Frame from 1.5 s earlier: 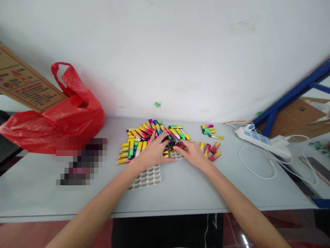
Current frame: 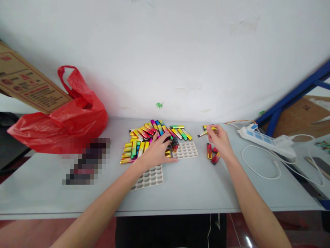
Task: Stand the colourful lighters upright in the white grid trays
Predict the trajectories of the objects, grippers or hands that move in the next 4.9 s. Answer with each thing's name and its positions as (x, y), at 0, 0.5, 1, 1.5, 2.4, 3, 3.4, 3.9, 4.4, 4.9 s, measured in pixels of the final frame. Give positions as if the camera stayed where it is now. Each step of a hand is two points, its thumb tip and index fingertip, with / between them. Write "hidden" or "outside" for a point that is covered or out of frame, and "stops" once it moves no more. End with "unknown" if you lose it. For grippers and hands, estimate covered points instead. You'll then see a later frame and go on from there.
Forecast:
white grid tray: (184, 150) (184, 150) (182, 150) (181, 150) (180, 154) (178, 155) (176, 154) (183, 149) stops
silver and gold lighter: (205, 132) (196, 136) (193, 138) (193, 140) (184, 144) (177, 149) (175, 149) (172, 151) stops
red and gold lighter: (209, 151) (209, 151) (209, 151) (209, 151) (209, 151) (209, 151) (209, 151) (211, 149) (202, 140) (204, 135)
right hand: (206, 127)/(207, 130) (193, 134)/(193, 130) (187, 135)/(192, 145) (187, 138)/(193, 148) (180, 146)/(183, 149) (175, 152)/(177, 150) (173, 153)/(178, 151) (206, 141)/(208, 139) (195, 139)/(195, 139) (195, 132)/(195, 140)

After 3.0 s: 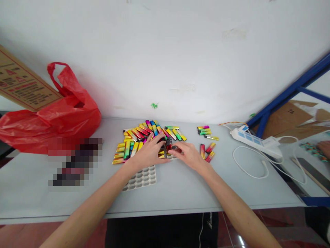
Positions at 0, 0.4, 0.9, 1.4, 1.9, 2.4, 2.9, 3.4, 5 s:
white grid tray: (172, 156) (170, 155) (176, 150) (177, 150) (176, 150) (175, 150) (175, 150) (175, 150) (177, 148)
red and gold lighter: (203, 151) (203, 151) (204, 149) (195, 140) (197, 135) (193, 141) (191, 141) (188, 139) (173, 153)
right hand: (169, 152)/(171, 151) (167, 154)/(172, 151) (200, 142)/(201, 140) (189, 140)/(189, 139) (188, 133)/(189, 140) (184, 137)/(188, 147) (182, 138)/(188, 147) (179, 140)/(182, 142) (208, 142)/(212, 137)

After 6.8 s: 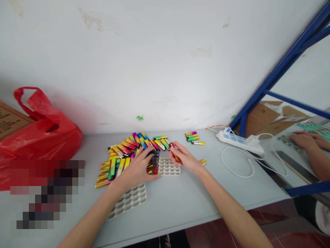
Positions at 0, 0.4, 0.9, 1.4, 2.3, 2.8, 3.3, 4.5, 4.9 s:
red and gold lighter: (175, 153) (179, 151) (180, 150) (181, 149) (167, 155) (163, 157) stops
silver and gold lighter: (199, 143) (199, 143) (199, 143) (199, 143) (199, 143) (196, 144) (194, 146) (176, 152) (175, 152)
right hand: (170, 148)/(170, 153) (170, 149)/(178, 158) (171, 147)/(178, 157) (173, 147)/(178, 155) (163, 158)/(165, 158) (186, 142)/(182, 138) (195, 148)/(192, 145) (171, 150)/(177, 158) (170, 150)/(177, 159)

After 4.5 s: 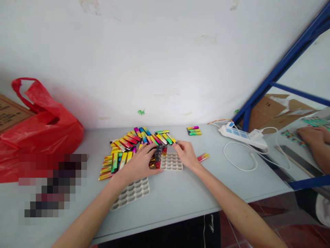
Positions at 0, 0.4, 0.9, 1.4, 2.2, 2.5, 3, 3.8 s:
silver and gold lighter: (178, 145) (178, 145) (176, 143) (168, 152) (164, 153) stops
green and gold lighter: (195, 134) (195, 134) (195, 134) (195, 134) (191, 134) (190, 134) (184, 147) (179, 143)
purple and gold lighter: (193, 128) (193, 128) (193, 128) (193, 128) (193, 128) (192, 129) (181, 142) hidden
green and gold lighter: (194, 131) (194, 131) (194, 131) (194, 131) (191, 131) (190, 132) (185, 144) hidden
right hand: (173, 144)/(179, 151) (172, 143)/(179, 152) (171, 142)/(173, 147) (166, 150)/(174, 156) (183, 135)/(181, 132) (190, 137)/(187, 130) (184, 149)/(183, 147) (174, 138)/(175, 141)

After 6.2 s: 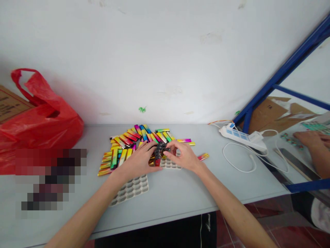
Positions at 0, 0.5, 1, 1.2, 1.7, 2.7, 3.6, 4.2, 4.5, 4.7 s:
purple and gold lighter: (185, 141) (185, 141) (185, 141) (185, 141) (187, 142) (186, 139) (182, 143) (180, 144) (178, 142) (171, 154)
right hand: (164, 153)/(166, 150) (165, 152)/(167, 150) (186, 135)/(187, 136) (183, 142)/(184, 133) (183, 145)/(182, 141) (180, 134)/(183, 142) (174, 141)/(181, 149) (172, 142)/(179, 150) (172, 142)/(174, 147) (167, 153)/(173, 158)

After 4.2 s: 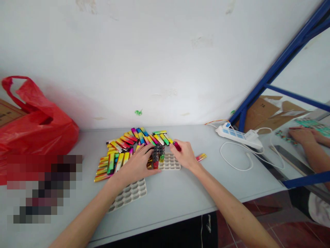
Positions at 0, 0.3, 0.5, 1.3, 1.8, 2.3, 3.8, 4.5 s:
purple and gold lighter: (177, 146) (174, 144) (169, 157) (162, 158) (162, 158) (162, 158) (162, 158) hidden
green and gold lighter: (182, 146) (182, 146) (182, 146) (182, 146) (183, 146) (189, 135) (178, 143) (167, 158)
right hand: (169, 144)/(176, 152) (169, 144)/(171, 149) (164, 156)/(171, 160) (166, 156)/(176, 161) (183, 150)/(183, 146) (183, 132)/(184, 139) (172, 142)/(172, 143) (165, 165)/(164, 162)

